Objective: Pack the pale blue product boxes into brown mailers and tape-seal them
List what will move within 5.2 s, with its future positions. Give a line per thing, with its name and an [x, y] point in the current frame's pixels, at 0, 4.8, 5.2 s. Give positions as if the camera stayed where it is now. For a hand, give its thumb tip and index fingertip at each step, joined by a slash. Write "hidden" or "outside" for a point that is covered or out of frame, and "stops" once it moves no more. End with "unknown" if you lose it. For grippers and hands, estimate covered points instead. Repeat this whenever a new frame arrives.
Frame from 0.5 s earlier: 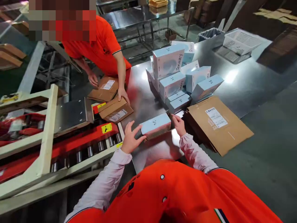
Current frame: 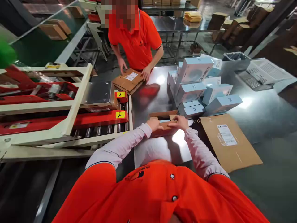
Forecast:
brown cardboard mailer: [230, 141] [169, 137] [164, 136]
left hand: [163, 129]/[159, 124] [164, 112]/[163, 112] [194, 67]/[188, 51]

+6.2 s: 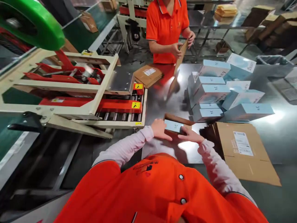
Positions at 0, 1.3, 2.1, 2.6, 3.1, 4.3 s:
brown cardboard mailer: [176, 125] [139, 94] hidden hidden hidden hidden
brown cardboard mailer: [246, 152] [246, 152] [227, 152] [181, 144] [175, 143] [194, 126]
left hand: [171, 140]/[162, 131] [159, 128]/[159, 123] [209, 144]/[205, 142] unknown
right hand: [179, 137]/[180, 134] [145, 87]/[144, 92] [241, 150]/[245, 155] [189, 133]/[188, 126] [170, 160]/[168, 162] unknown

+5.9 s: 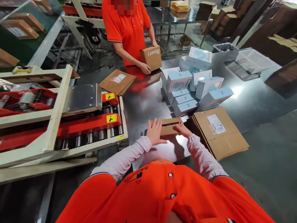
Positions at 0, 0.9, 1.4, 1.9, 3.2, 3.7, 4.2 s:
brown cardboard mailer: [168, 128] [109, 100] hidden hidden hidden hidden hidden
brown cardboard mailer: [220, 131] [220, 131] [213, 133] [166, 148] [162, 141] [168, 128] [163, 127]
left hand: [166, 140]/[162, 121] [149, 136]/[149, 128] [200, 135]/[197, 131] [173, 123]/[166, 114] [166, 132]/[171, 124] [151, 124]/[154, 126] [171, 84]/[172, 75]
right hand: [173, 124]/[176, 119] [136, 104]/[136, 105] [232, 127]/[229, 130] [172, 134]/[172, 124] [177, 118]/[174, 121] [183, 120]/[181, 122] [180, 121]/[177, 120]

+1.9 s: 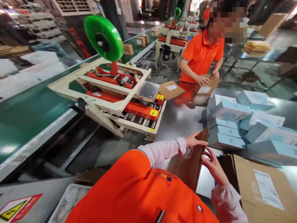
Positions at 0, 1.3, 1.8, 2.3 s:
pale blue product box: [231, 111] [231, 111] [231, 111] [235, 104]
brown cardboard mailer: [191, 162] [187, 157] [193, 149] [187, 145]
left hand: [210, 145]/[203, 133] [199, 147]/[205, 145] [183, 134]/[185, 137] [223, 109]/[228, 101]
right hand: [204, 154]/[206, 146] [216, 142]/[209, 144] [220, 149]/[216, 151] [217, 148]/[212, 145]

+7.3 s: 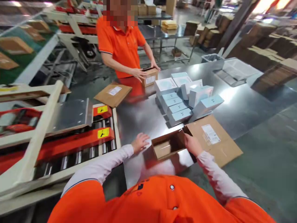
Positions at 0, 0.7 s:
pale blue product box: [181, 116] [163, 121]
brown cardboard mailer: [170, 144] [159, 148]
left hand: [149, 143]/[152, 145] [158, 124]/[161, 119]
right hand: [182, 138]/[182, 137] [176, 136]/[172, 133]

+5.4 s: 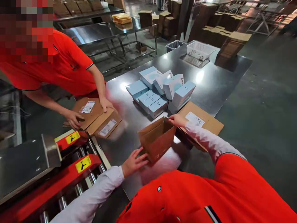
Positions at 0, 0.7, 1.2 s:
pale blue product box: [158, 107] [148, 113] [144, 159]
brown cardboard mailer: [157, 139] [149, 156] [145, 154]
left hand: [139, 161]/[146, 162] [145, 123]/[142, 115] [136, 169]/[127, 168]
right hand: [164, 123]/[165, 128] [163, 135]/[159, 134] [157, 138]/[154, 137]

